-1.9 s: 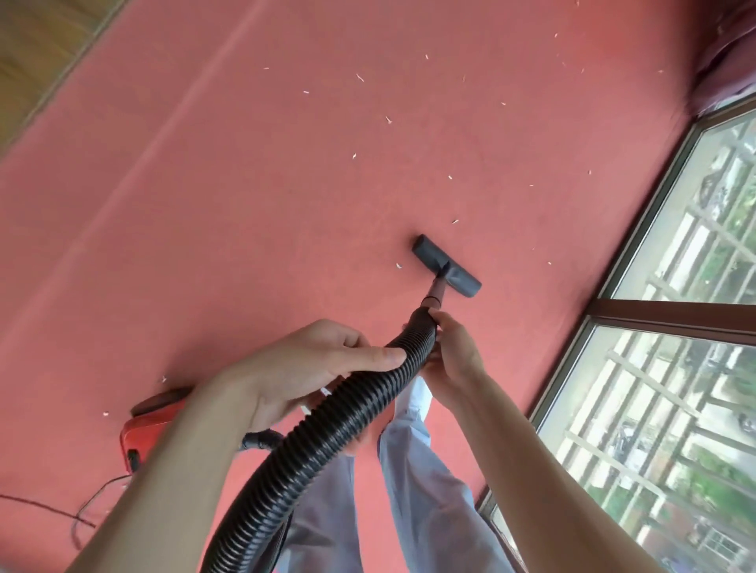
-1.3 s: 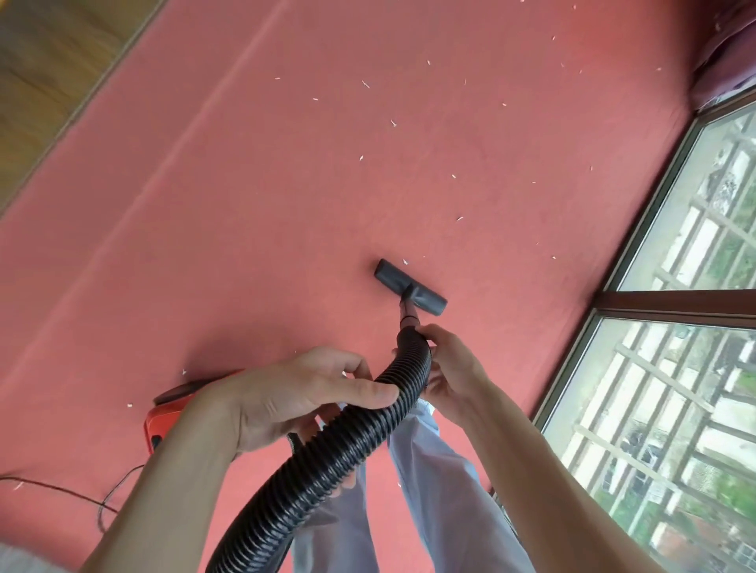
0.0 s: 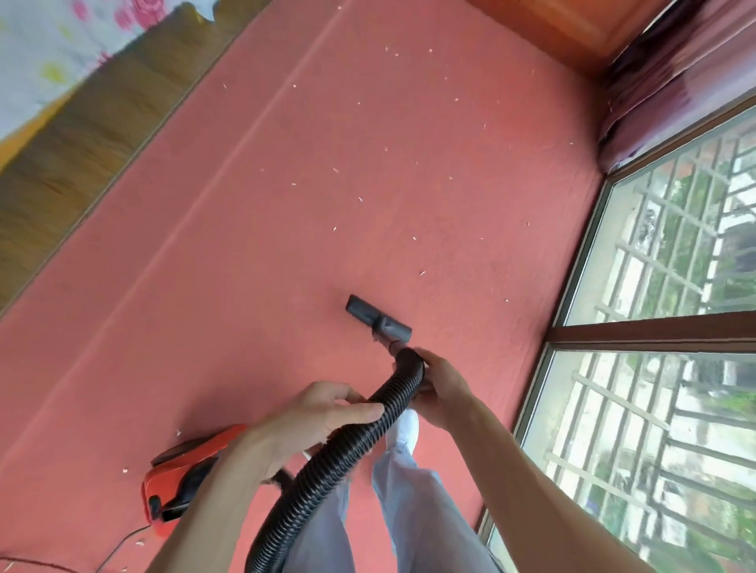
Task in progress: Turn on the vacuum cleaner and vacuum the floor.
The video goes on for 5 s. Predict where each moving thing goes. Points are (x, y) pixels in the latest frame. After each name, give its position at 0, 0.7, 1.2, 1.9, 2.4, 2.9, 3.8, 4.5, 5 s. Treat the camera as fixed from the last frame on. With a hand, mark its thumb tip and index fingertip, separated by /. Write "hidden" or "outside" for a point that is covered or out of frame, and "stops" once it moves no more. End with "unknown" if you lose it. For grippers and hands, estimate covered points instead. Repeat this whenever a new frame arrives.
black vacuum hose with wand and floor nozzle: (408, 369) (584, 197) outside (680, 170) (582, 262) (535, 311) (553, 291) (556, 300) (545, 289)
red and grey vacuum cleaner canister: (189, 475) (235, 444) (318, 404) (361, 346) (324, 382) stops
left hand: (388, 408)/(373, 422) (509, 319)/(448, 349) outside/(655, 231) (749, 158)/(664, 212) (598, 255)/(585, 287) (556, 304)/(540, 330) (569, 278)/(555, 301) (570, 298)/(561, 315) (567, 287)/(561, 308)
right hand: (409, 353)/(399, 365) (581, 177)/(549, 187) (718, 89)/(738, 107) (651, 165)/(633, 191) (564, 264)/(560, 274) (528, 311)/(518, 316) (549, 288)/(534, 294) (549, 293)/(536, 303) (538, 283)/(525, 291)

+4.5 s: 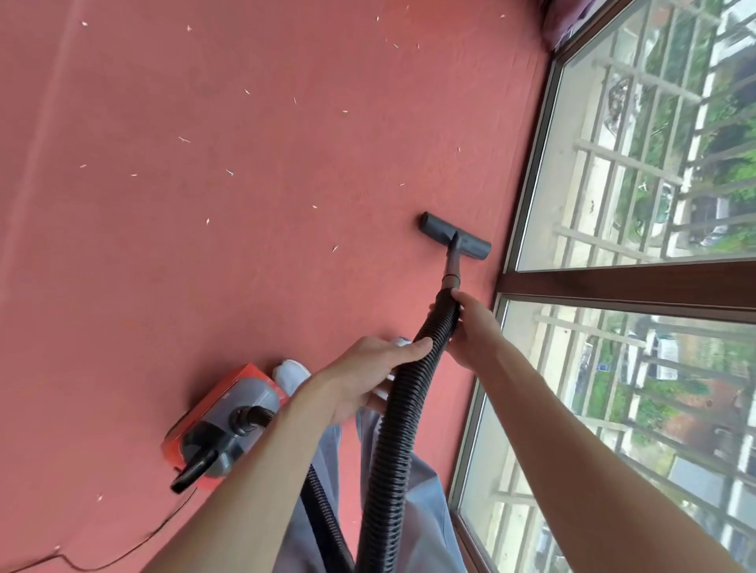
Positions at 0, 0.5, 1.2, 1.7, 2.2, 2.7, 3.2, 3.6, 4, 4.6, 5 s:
black vacuum hose with wand and floor nozzle: (441, 319) (415, 318) (348, 378) (341, 374) (322, 346) (309, 337) (279, 268) (245, 287) (213, 277) (164, 288) (176, 296)
left hand: (437, 345)/(426, 374) (419, 342)/(417, 374) (352, 447)/(367, 471) (335, 449)/(354, 467) (310, 390)/(337, 409) (278, 376)/(304, 405) (273, 322)/(299, 337) (248, 329)/(280, 339) (200, 323)/(240, 332) (133, 349)/(182, 347) (169, 335)/(203, 339)
right hand: (445, 294)/(435, 304) (421, 292)/(409, 301) (344, 346)/(345, 352) (338, 334)/(339, 342) (319, 309)/(321, 319) (314, 302)/(313, 315) (280, 247)/(284, 265) (232, 273)/(246, 284) (203, 259)/(228, 265) (162, 264)/(193, 268) (170, 277)/(195, 282)

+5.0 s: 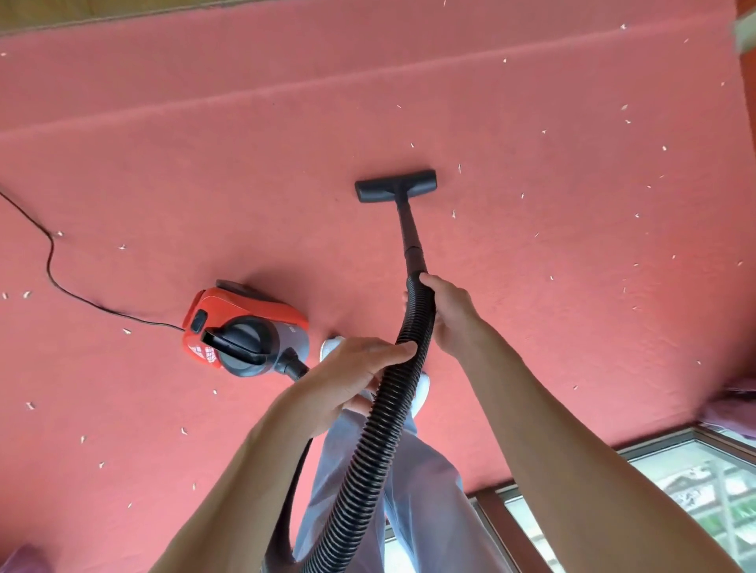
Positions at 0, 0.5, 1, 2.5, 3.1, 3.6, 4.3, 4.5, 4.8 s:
black vacuum hose with wand and floor nozzle: (419, 306) (418, 302) (468, 315) (435, 261) (397, 201) (404, 305) (410, 378) (441, 429) (482, 481)
left hand: (420, 349)/(418, 367) (411, 336)/(408, 361) (447, 335)/(438, 358) (435, 297)/(441, 312) (392, 234)/(402, 246) (390, 338)/(388, 364) (396, 418)/(388, 446) (424, 480)/(407, 494) (511, 521)/(474, 527)
right hand: (416, 278)/(413, 291) (419, 280)/(408, 288) (473, 298)/(461, 303) (427, 237)/(418, 247) (391, 174)/(393, 180) (402, 277)/(405, 285) (404, 338)/(400, 343) (444, 381)/(434, 388) (482, 441)/(480, 434)

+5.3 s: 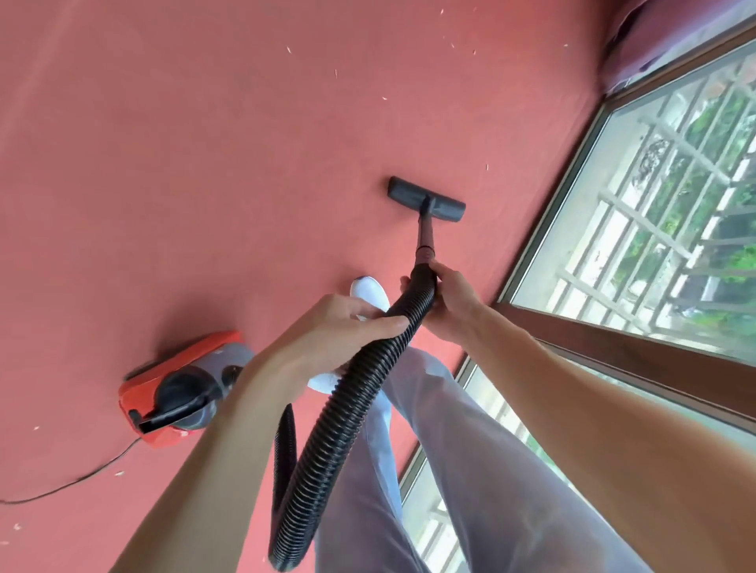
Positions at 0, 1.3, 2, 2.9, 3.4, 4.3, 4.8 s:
black vacuum hose with wand and floor nozzle: (417, 297) (489, 270) outside (719, 56) (584, 154) (620, 68) outside
red and grey vacuum cleaner canister: (187, 388) (187, 388) (225, 383) (326, 308) (303, 312) stops
left hand: (411, 321)/(404, 333) (471, 318)/(455, 364) unknown
right hand: (423, 263)/(412, 274) (490, 229)/(479, 242) outside (667, 76)/(679, 82) (554, 154)/(542, 169) (584, 81)/(583, 101) (517, 8)/(519, 23)

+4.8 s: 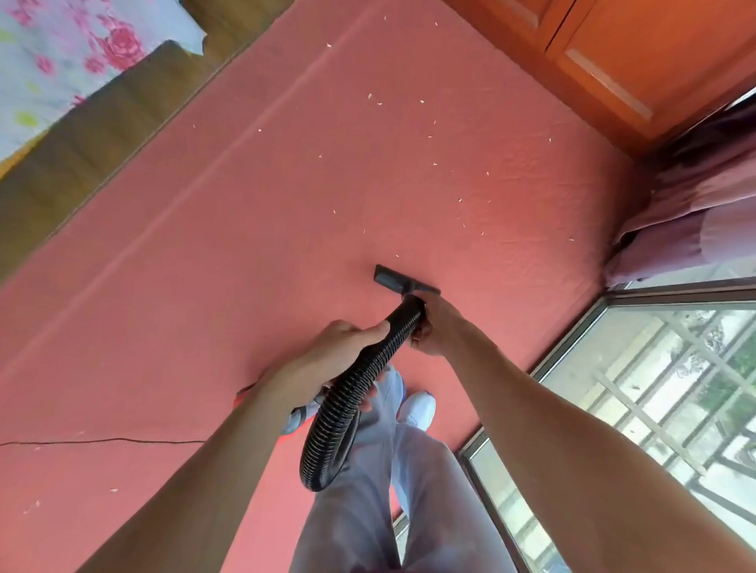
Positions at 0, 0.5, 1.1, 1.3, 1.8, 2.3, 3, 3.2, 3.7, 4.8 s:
black vacuum hose with wand and floor nozzle: (403, 318) (372, 300) (371, 315) (372, 280) (388, 279) (368, 248) (327, 221) (337, 233) (321, 197) (337, 337)
left hand: (397, 327)/(383, 361) (352, 308)/(354, 344) (344, 321)/(344, 343) (354, 290)/(361, 322) (380, 294)/(394, 318) (355, 263)/(374, 292) (313, 226)/(318, 262) (327, 240)/(329, 277) (311, 208)/(324, 239) (311, 348)/(318, 360)
right hand: (407, 294)/(406, 304) (374, 281)/(378, 293) (377, 296)/(378, 309) (373, 264)/(380, 274) (379, 262)/(386, 271) (357, 230)/(366, 242) (326, 210)/(334, 217) (336, 226)/(340, 233) (318, 192)/(323, 201) (349, 320)/(348, 322)

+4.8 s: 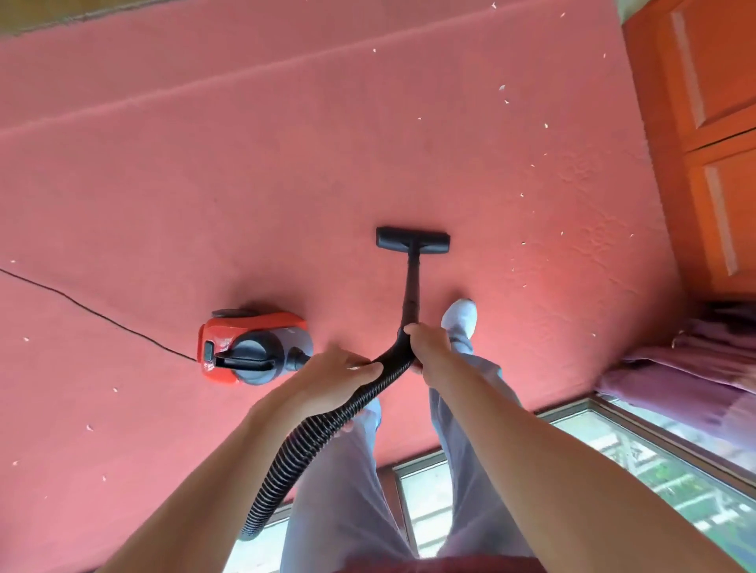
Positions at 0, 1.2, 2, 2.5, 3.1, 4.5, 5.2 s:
black vacuum hose with wand and floor nozzle: (398, 354) (647, 198) outside outside outside outside outside
left hand: (382, 367)/(381, 381) (657, 317)/(568, 360) outside/(451, 112) outside outside outside outside
right hand: (405, 333)/(403, 334) (635, 131)/(609, 165) outside outside outside outside outside

